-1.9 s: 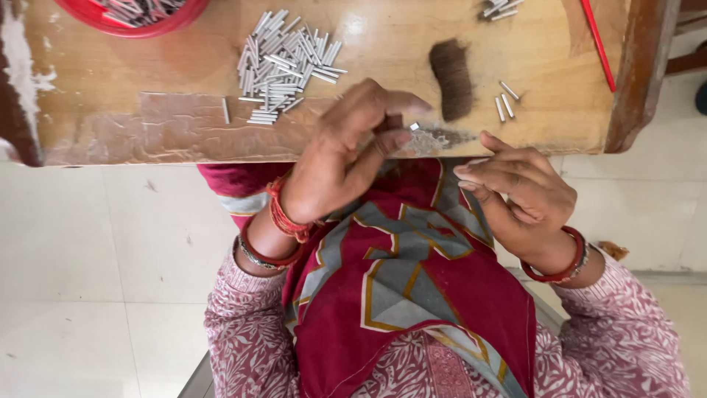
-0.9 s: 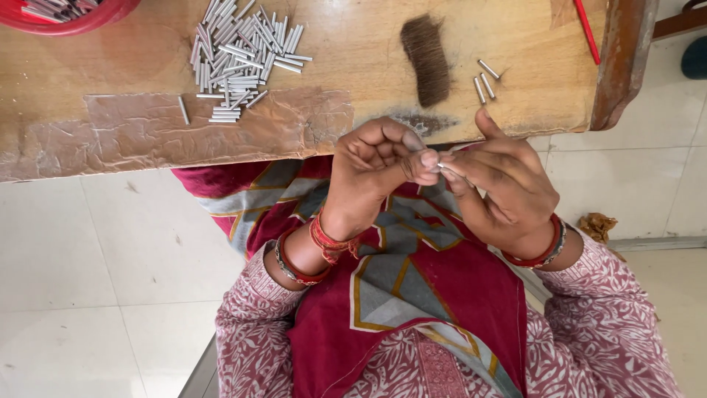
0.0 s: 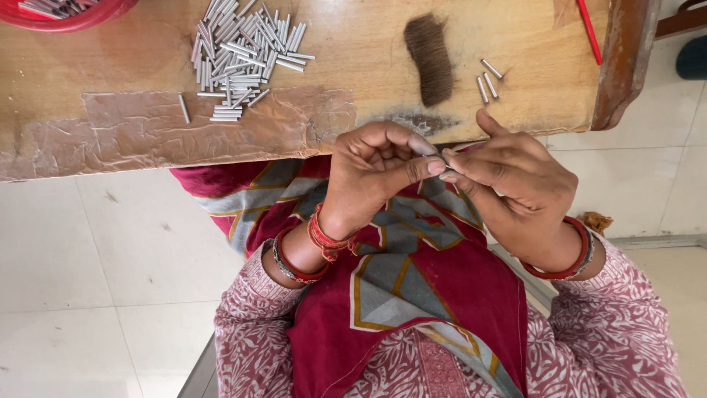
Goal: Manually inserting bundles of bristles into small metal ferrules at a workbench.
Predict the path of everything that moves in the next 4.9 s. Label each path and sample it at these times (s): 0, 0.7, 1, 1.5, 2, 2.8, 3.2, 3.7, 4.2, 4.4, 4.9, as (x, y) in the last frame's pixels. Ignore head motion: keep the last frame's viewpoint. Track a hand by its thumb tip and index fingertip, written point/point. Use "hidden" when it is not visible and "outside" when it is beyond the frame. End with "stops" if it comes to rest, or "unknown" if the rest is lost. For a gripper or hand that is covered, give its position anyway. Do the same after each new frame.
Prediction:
large bundle of brown bristles: (430, 60) (428, 67) (437, 86) (439, 84) (443, 86) (435, 65) stops
small silver metal ferrule: (446, 168) (469, 99) (479, 69) stops
small silver metal ferrule: hidden hidden hidden hidden hidden hidden hidden hidden hidden (426, 136) (450, 176)
small tuft of brown bristles: hidden hidden hidden hidden hidden (440, 150) (460, 172) (452, 163) (453, 167) (455, 170) (459, 176)
left hand: (432, 163)/(424, 151) (423, 75)/(428, 29) (427, 99)/(439, 68) (438, 107)/(456, 31) (434, 101)/(461, 28) (433, 158)/(426, 140) (443, 166)/(435, 165) (428, 153)/(425, 148) (305, 81)/(303, 62) (424, 151)/(437, 131) (437, 162)/(435, 156)
right hand: (447, 171)/(450, 153) (490, 125)/(469, 113) (483, 133)/(450, 122) (454, 131)/(455, 130) (454, 139)/(459, 138) (456, 163)/(456, 152) (453, 174)/(461, 147) (467, 165)/(461, 157) (464, 166)/(459, 159) (462, 163)/(462, 157) (459, 175)/(463, 168)

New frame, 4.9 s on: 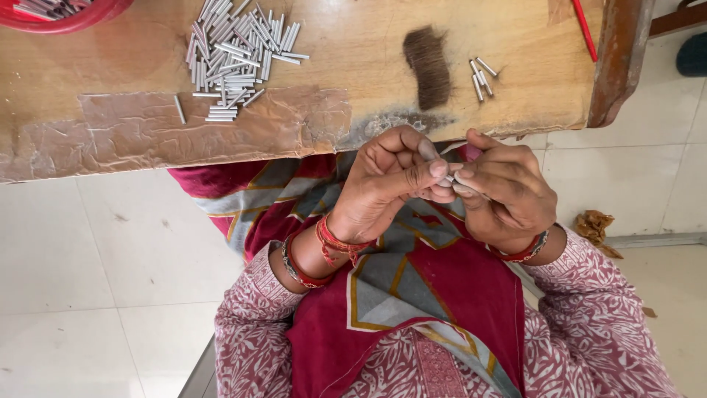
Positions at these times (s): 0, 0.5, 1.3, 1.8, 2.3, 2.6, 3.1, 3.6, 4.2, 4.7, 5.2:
large bundle of brown bristles: (426, 67) (426, 67) (426, 67) (425, 77) (435, 95) (434, 88) (438, 95) (428, 65) stops
small silver metal ferrule: (445, 180) (442, 164) (447, 176) (473, 101) (489, 74) stops
small tuft of brown bristles: hidden hidden hidden hidden hidden hidden hidden (430, 138) (437, 155) (443, 170) (442, 165)
left hand: (433, 166)/(431, 160) (426, 155)/(419, 146) (431, 172)/(423, 157) (424, 110)/(419, 85) (424, 106)/(433, 85) (433, 111)/(450, 46) (436, 121)/(458, 45) (413, 103)/(404, 65) (429, 159)/(426, 158) (435, 165)/(434, 167) (294, 66)/(291, 66)
right hand: (455, 178)/(459, 171) (450, 166)/(448, 153) (445, 179)/(449, 159) (483, 103)/(483, 92) (474, 138)/(444, 131) (447, 139)/(448, 134) (447, 144)/(450, 142) (447, 143)/(440, 134) (450, 171)/(449, 160) (457, 171)/(448, 156) (454, 164)/(447, 157)

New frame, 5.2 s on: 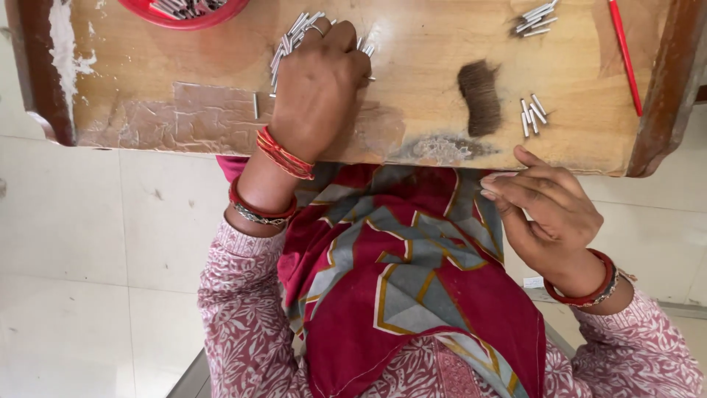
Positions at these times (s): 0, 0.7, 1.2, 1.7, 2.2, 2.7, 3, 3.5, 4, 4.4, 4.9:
large bundle of brown bristles: (481, 98) (481, 98) (481, 98) (481, 98) (481, 98) (481, 98) (481, 98) (481, 98) (484, 111) (482, 110) (484, 120)
small silver metal ferrule: hidden (488, 191) (489, 197) (489, 179) (491, 184) (490, 194) (492, 198) (493, 186) (570, 80) stops
small tuft of brown bristles: (483, 187) (492, 196) (491, 199) (490, 184) (497, 192) (498, 200) (498, 205) hidden hidden hidden hidden
left hand: (358, 79)/(355, 79) (472, 176)/(471, 172) (472, 181)/(472, 178) (468, 171)/(464, 163) (469, 183)/(465, 169) (472, 189)/(467, 182) (472, 192)/(465, 184) (477, 185)/(471, 182) (465, 114)/(484, 90) (480, 132)/(508, 68) (480, 138)/(508, 74)
right hand: (495, 188)/(489, 179) (497, 191)/(501, 187) (490, 198)/(496, 190) (491, 185)/(494, 173) (479, 202)/(502, 162) (491, 202)/(490, 181) (488, 204)/(499, 179) (493, 192)/(494, 180) (516, 163)/(486, 148) (503, 163)/(496, 156) (496, 162)/(494, 159)

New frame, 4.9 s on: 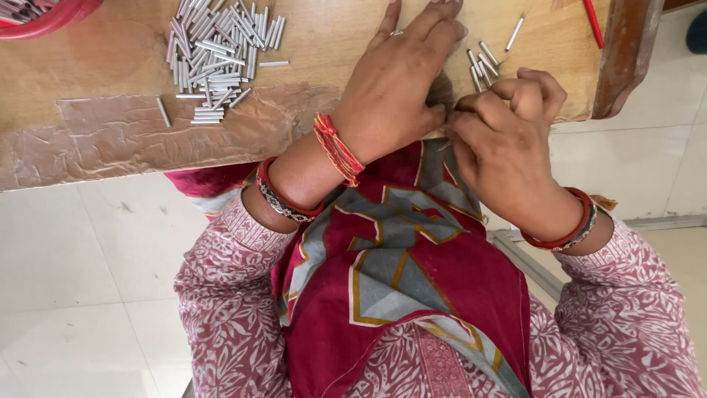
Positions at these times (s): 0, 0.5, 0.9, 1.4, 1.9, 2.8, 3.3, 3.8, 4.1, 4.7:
large bundle of brown bristles: (441, 86) (430, 55) (428, 48) stops
small silver metal ferrule: (274, 63) (274, 63) (274, 63) (274, 63) (274, 63) (451, 170) (455, 175) (447, 152) (448, 156) (454, 166)
small tuft of brown bristles: hidden (434, 130) (432, 146) (456, 165) (448, 160) (462, 171) (459, 172) (452, 155) (454, 159) hidden
left hand: (439, 108)/(459, 30) (414, 93)/(408, 49) (418, 151)/(411, 130) (440, 162)/(432, 166) (391, 129)/(386, 118) (435, 154)/(433, 146) (436, 161)/(437, 154) (429, 147)/(425, 136) (430, 151)/(427, 140) (435, 161)/(428, 147)
right hand: (460, 132)/(456, 130) (456, 141)/(444, 126) (444, 153)/(446, 139) (450, 172)/(451, 143) (462, 156)/(456, 150) (468, 169)/(472, 166) (461, 174)/(465, 165) (454, 159)/(456, 144) (456, 161)/(453, 146) (457, 169)/(456, 149)

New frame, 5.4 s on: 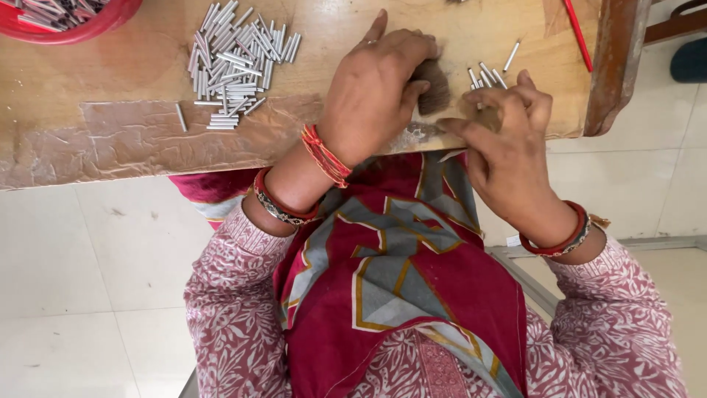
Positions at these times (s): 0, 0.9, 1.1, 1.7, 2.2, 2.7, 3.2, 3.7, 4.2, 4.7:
large bundle of brown bristles: (431, 80) (441, 97) (441, 93) (429, 61) stops
small silver metal ferrule: hidden hidden hidden hidden hidden hidden hidden (424, 112) (454, 172) (450, 169)
small tuft of brown bristles: hidden hidden hidden (435, 137) (444, 152) (447, 166) (447, 159) (454, 160) (462, 171) (454, 172)
left hand: (417, 86)/(429, 52) (437, 112)/(459, 39) (434, 104)/(457, 34) (401, 120)/(394, 93) (437, 158)/(432, 156) (437, 166)/(437, 168) (291, 34)/(280, 35) (413, 124)/(419, 90) (440, 157)/(437, 152) (436, 158)/(432, 150)
right hand: (474, 140)/(443, 128) (452, 134)/(452, 133) (456, 145)/(454, 143) (451, 147)/(446, 136) (456, 167)/(451, 154) (455, 172)/(450, 154) (466, 155)/(457, 148) (466, 160)/(467, 150) (465, 169)/(467, 163) (457, 169)/(459, 158)

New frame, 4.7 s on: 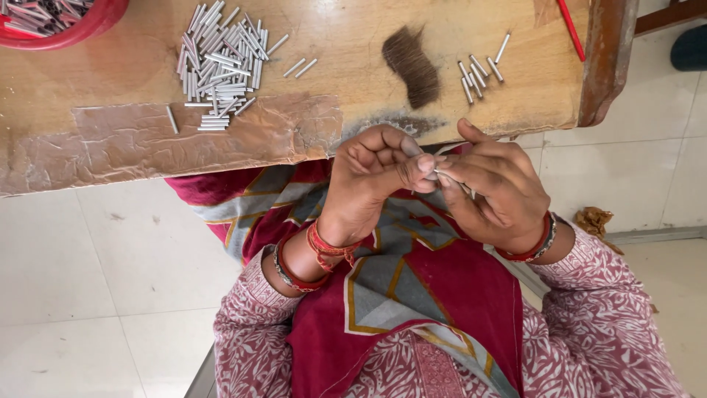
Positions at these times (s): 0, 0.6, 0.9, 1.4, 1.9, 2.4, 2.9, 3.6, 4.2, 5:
large bundle of brown bristles: (412, 67) (412, 67) (412, 67) (412, 67) (411, 79) (422, 93) (427, 97) (413, 69) (413, 57) (413, 57)
small silver metal ferrule: (434, 172) (429, 160) (432, 167) (440, 170) (475, 77) (486, 46) stops
small tuft of brown bristles: hidden hidden hidden hidden hidden hidden hidden (423, 130) (432, 149) (438, 156)
left hand: (421, 162)/(418, 155) (416, 158)/(413, 147) (419, 163)/(414, 154) (423, 168)/(417, 158) (403, 85)/(397, 49) (411, 103)/(422, 71) (423, 110)/(440, 44) (412, 98)/(404, 46) (424, 158)/(421, 149) (425, 155)/(426, 160)
right hand: (442, 172)/(443, 162) (439, 165)/(438, 148) (436, 170)/(433, 150) (440, 174)/(440, 156) (490, 107)/(480, 81) (464, 136)/(436, 129) (446, 135)/(446, 136) (440, 140)/(436, 131) (444, 161)/(442, 148) (460, 158)/(449, 147)

